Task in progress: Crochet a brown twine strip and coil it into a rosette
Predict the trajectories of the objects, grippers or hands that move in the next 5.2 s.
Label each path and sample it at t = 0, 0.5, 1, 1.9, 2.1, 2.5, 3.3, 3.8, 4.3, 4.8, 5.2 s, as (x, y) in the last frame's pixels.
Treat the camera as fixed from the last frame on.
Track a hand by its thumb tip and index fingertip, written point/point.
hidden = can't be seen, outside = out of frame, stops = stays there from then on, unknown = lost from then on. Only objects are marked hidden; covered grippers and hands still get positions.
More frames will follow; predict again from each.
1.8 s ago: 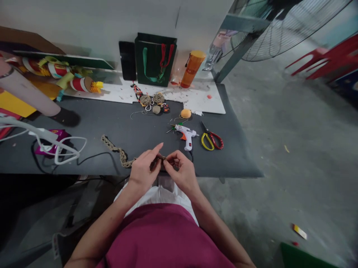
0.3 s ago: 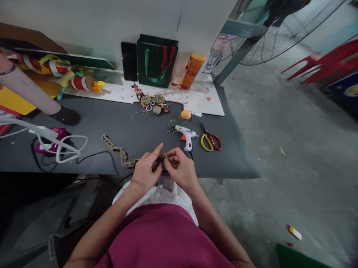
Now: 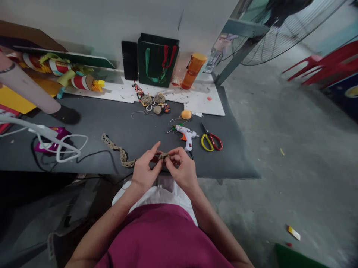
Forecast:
left hand: (160, 160)/(161, 142) (158, 157)/(160, 142) (157, 158)/(164, 153) (157, 158)/(163, 148) (156, 157)/(162, 149) (159, 159)/(165, 150) (160, 158)/(166, 151) (163, 155)/(165, 152) (163, 156)/(164, 151) (161, 155)/(160, 161) (161, 154)/(163, 155)
right hand: (166, 159)/(167, 157) (166, 157)/(167, 156) (165, 158)/(165, 157) (165, 158)/(165, 161) (167, 159)/(162, 161) (165, 161)/(162, 158) (168, 158)/(164, 156) (168, 158)/(165, 153) (166, 157)/(166, 156) (165, 158)/(164, 150) (165, 157)/(163, 155)

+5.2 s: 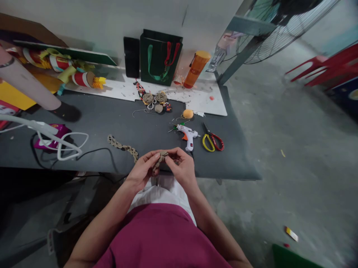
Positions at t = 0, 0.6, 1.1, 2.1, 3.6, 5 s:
left hand: (162, 154)/(164, 155) (161, 154)/(161, 161) (164, 157)/(160, 164) (160, 153)/(164, 153) (161, 153)/(167, 149) (160, 155)/(163, 154)

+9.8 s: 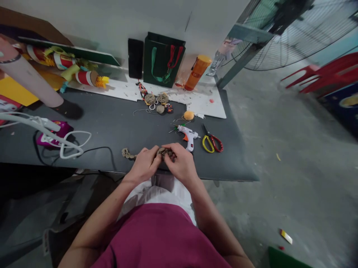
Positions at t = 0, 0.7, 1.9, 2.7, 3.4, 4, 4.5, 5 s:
left hand: (160, 154)/(161, 159) (161, 154)/(162, 157) (158, 154)/(162, 146) (158, 153)/(162, 146) (159, 152)/(163, 147) (161, 150)/(161, 148) (161, 150)/(161, 150) (159, 150)/(159, 152)
right hand: (167, 154)/(161, 149) (166, 153)/(160, 146) (168, 150)/(162, 144) (168, 149)/(164, 141) (165, 151)/(161, 142) stops

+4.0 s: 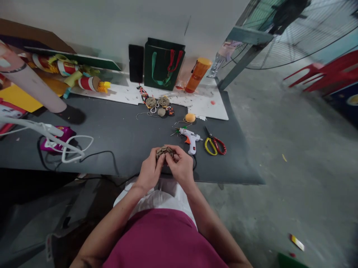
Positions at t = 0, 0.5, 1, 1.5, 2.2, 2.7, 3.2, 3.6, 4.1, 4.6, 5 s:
crocheted brown twine strip: (164, 151) (164, 151) (163, 150) (162, 149) (161, 152) (163, 151) (164, 149) (165, 149) (164, 147) (158, 142) (160, 126)
left hand: (162, 154)/(163, 151) (162, 153)/(162, 153) (161, 154)/(161, 156) (161, 153)/(162, 151) (156, 148)/(153, 157) (157, 148)/(156, 157) (156, 149)/(158, 151) (158, 156)/(162, 143) (160, 156)/(159, 142) (154, 143)/(159, 146) (157, 126)/(161, 121)
right hand: (166, 153)/(163, 148) (167, 153)/(162, 146) (167, 153)/(162, 147) (167, 152)/(160, 144) (170, 152)/(160, 144) (167, 151)/(163, 143) (167, 149)/(164, 142) (166, 149)/(164, 141) (164, 148)/(162, 142) (160, 144)/(157, 137) (159, 127)/(158, 126)

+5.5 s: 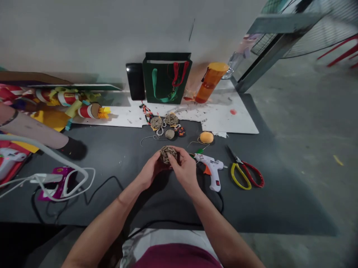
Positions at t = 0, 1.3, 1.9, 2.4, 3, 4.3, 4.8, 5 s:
left hand: (164, 153)/(171, 151) (165, 155)/(166, 162) (167, 157)/(167, 161) (168, 160)/(166, 166) (165, 155)/(166, 160) (165, 159)/(168, 156) (163, 157)/(163, 154) (161, 156)/(161, 158)
right hand: (168, 155)/(167, 148) (167, 153)/(164, 148) (169, 153)/(168, 152) (167, 153)/(168, 157) (165, 156)/(169, 156) (166, 155)/(169, 154) (166, 160)/(165, 154) (165, 160)/(165, 155)

